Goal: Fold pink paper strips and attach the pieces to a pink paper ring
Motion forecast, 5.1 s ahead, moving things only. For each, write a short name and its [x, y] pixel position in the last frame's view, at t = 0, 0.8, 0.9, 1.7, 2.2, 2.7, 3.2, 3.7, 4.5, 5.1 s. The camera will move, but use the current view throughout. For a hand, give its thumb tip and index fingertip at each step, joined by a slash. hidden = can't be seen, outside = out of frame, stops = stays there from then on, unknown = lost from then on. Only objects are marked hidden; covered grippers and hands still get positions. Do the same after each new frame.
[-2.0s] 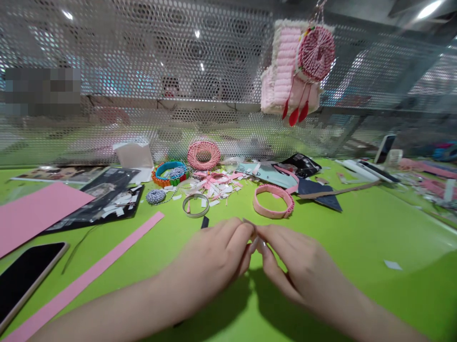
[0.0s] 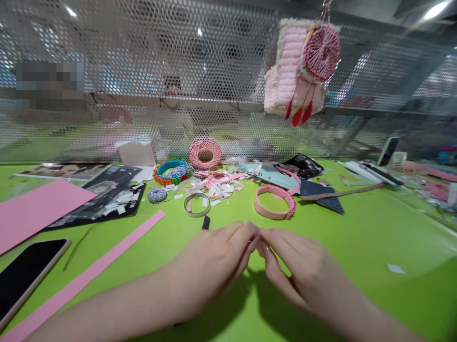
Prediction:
short pink paper strip: [259, 246] [259, 246] [259, 247] [257, 251] [261, 255] [262, 257] [261, 258] [260, 261] [256, 260] [256, 262]
left hand: [252, 246]/[254, 248] [253, 245]/[254, 249] [254, 245]/[253, 249] [248, 243]/[253, 250] [248, 241]/[252, 252] [249, 243]/[253, 251] [248, 247]/[251, 255] [244, 250]/[252, 256] [244, 255]/[248, 257] [248, 252]/[248, 257]
right hand: [270, 247]/[255, 247] [270, 249]/[255, 248] [269, 249]/[255, 248] [268, 252]/[255, 256] [272, 255]/[258, 260] [273, 255]/[261, 266] [273, 254]/[259, 267] [271, 259]/[256, 265] [267, 259]/[253, 265] [264, 253]/[253, 261]

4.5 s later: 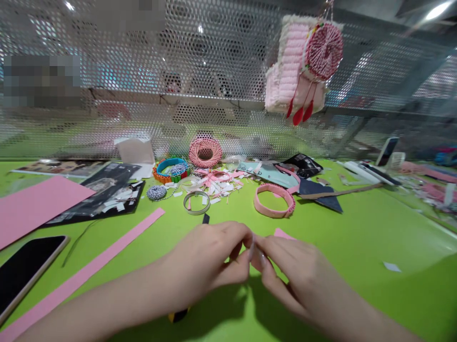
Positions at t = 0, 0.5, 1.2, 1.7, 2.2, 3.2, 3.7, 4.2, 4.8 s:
short pink paper strip: [256, 257] [255, 259] [258, 266] [259, 269] [259, 268] [255, 256] [254, 251] [254, 239] [263, 211]
small white tape backing: hidden hidden hidden hidden hidden hidden [253, 235] [244, 220] [227, 185]
left hand: [244, 252]/[247, 254] [247, 249]/[247, 255] [242, 256]/[247, 264] [253, 259]/[254, 264] [247, 258]/[253, 263] [248, 248]/[252, 251] [247, 245]/[254, 247] [238, 228]/[237, 235] [230, 190]/[227, 186]
right hand: [266, 256]/[252, 262] [263, 251]/[252, 258] [263, 257]/[261, 270] [265, 256]/[258, 264] [262, 254]/[259, 266] [262, 246]/[255, 255] [259, 244]/[252, 250] [262, 230]/[260, 243] [267, 198]/[264, 210]

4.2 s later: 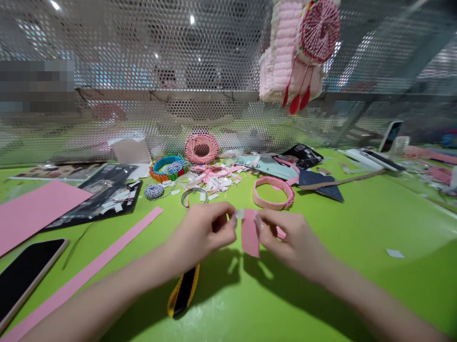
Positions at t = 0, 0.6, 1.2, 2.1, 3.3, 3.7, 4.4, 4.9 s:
short pink paper strip: [250, 234] [260, 205] [257, 201] [247, 199] [249, 194] [258, 189] [251, 197] [257, 200]
small white tape backing: [239, 215] [224, 181] hidden hidden hidden hidden hidden hidden
left hand: [232, 223]/[232, 231] [227, 185]/[225, 182] [256, 196]/[245, 194] [248, 191]/[246, 194] [255, 188]/[243, 201] [256, 189]/[256, 181] [252, 192]/[261, 178] [257, 211]/[267, 183]
right hand: [257, 224]/[256, 237] [264, 192]/[261, 204] [257, 189]/[247, 190] [258, 198]/[243, 196] [256, 200]/[252, 199] [261, 198]/[255, 201] [260, 202]/[255, 206] [261, 205]/[256, 209]

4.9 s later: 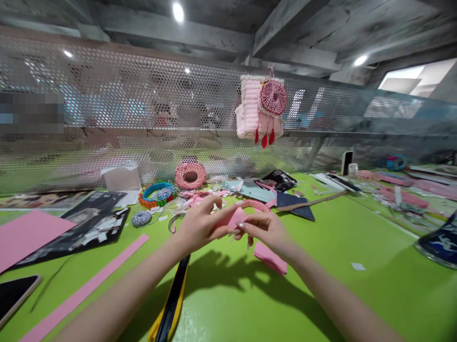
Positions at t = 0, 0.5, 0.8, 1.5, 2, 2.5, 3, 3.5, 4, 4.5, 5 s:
short pink paper strip: [234, 221] [232, 224] [232, 224] [231, 222] [244, 215] [240, 217] [242, 220] [237, 219] [235, 215] [236, 215] [241, 214]
left hand: [234, 230]/[241, 207] [232, 219]/[241, 202] [234, 222]/[243, 204] [230, 208]/[242, 204] [238, 239]/[245, 202] [238, 225]/[234, 228] [238, 224]/[236, 220] [229, 216]/[232, 205] [227, 214]/[229, 203] [229, 212]/[228, 208] [230, 213]/[233, 211]
right hand: [237, 225]/[234, 229] [238, 225]/[235, 230] [237, 225]/[235, 231] [237, 221]/[238, 226] [251, 211]/[250, 214] [243, 218]/[238, 224] [234, 225]/[234, 213] [229, 228]/[232, 214] [222, 221]/[221, 214] [221, 218]/[222, 218] [225, 216]/[225, 214]

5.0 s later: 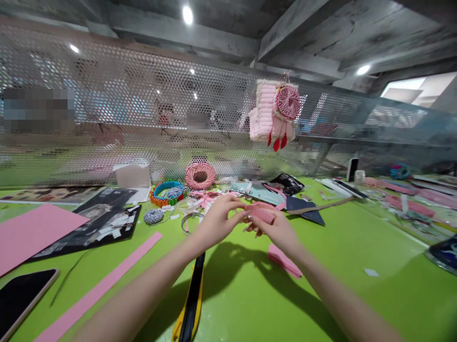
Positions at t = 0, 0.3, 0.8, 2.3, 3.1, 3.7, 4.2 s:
short pink paper strip: [261, 214] [263, 213] [251, 218] [260, 227] [268, 234] [269, 237] [270, 238]
left hand: [250, 212]/[252, 211] [249, 206]/[252, 210] [253, 210]/[249, 211] [251, 216]/[259, 213] [257, 224]/[265, 213] [262, 224]/[270, 221] [257, 224]/[271, 223]
right hand: [245, 215]/[242, 214] [249, 216]/[243, 213] [251, 222]/[242, 221] [257, 224]/[246, 220] [267, 212]/[266, 233] [268, 219]/[255, 224] [272, 214]/[268, 238]

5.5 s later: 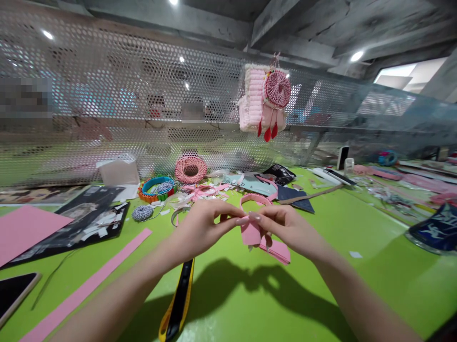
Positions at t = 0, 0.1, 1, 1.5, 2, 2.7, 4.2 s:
short pink paper strip: [251, 231] [251, 232] [259, 236] [255, 232] [255, 228] [254, 227] [249, 221]
right hand: [249, 218]/[248, 234] [248, 219]/[250, 236] [252, 224]/[254, 242] [249, 221]/[252, 237] [250, 217]/[252, 233] [250, 215]/[247, 229] [244, 212]/[244, 222]

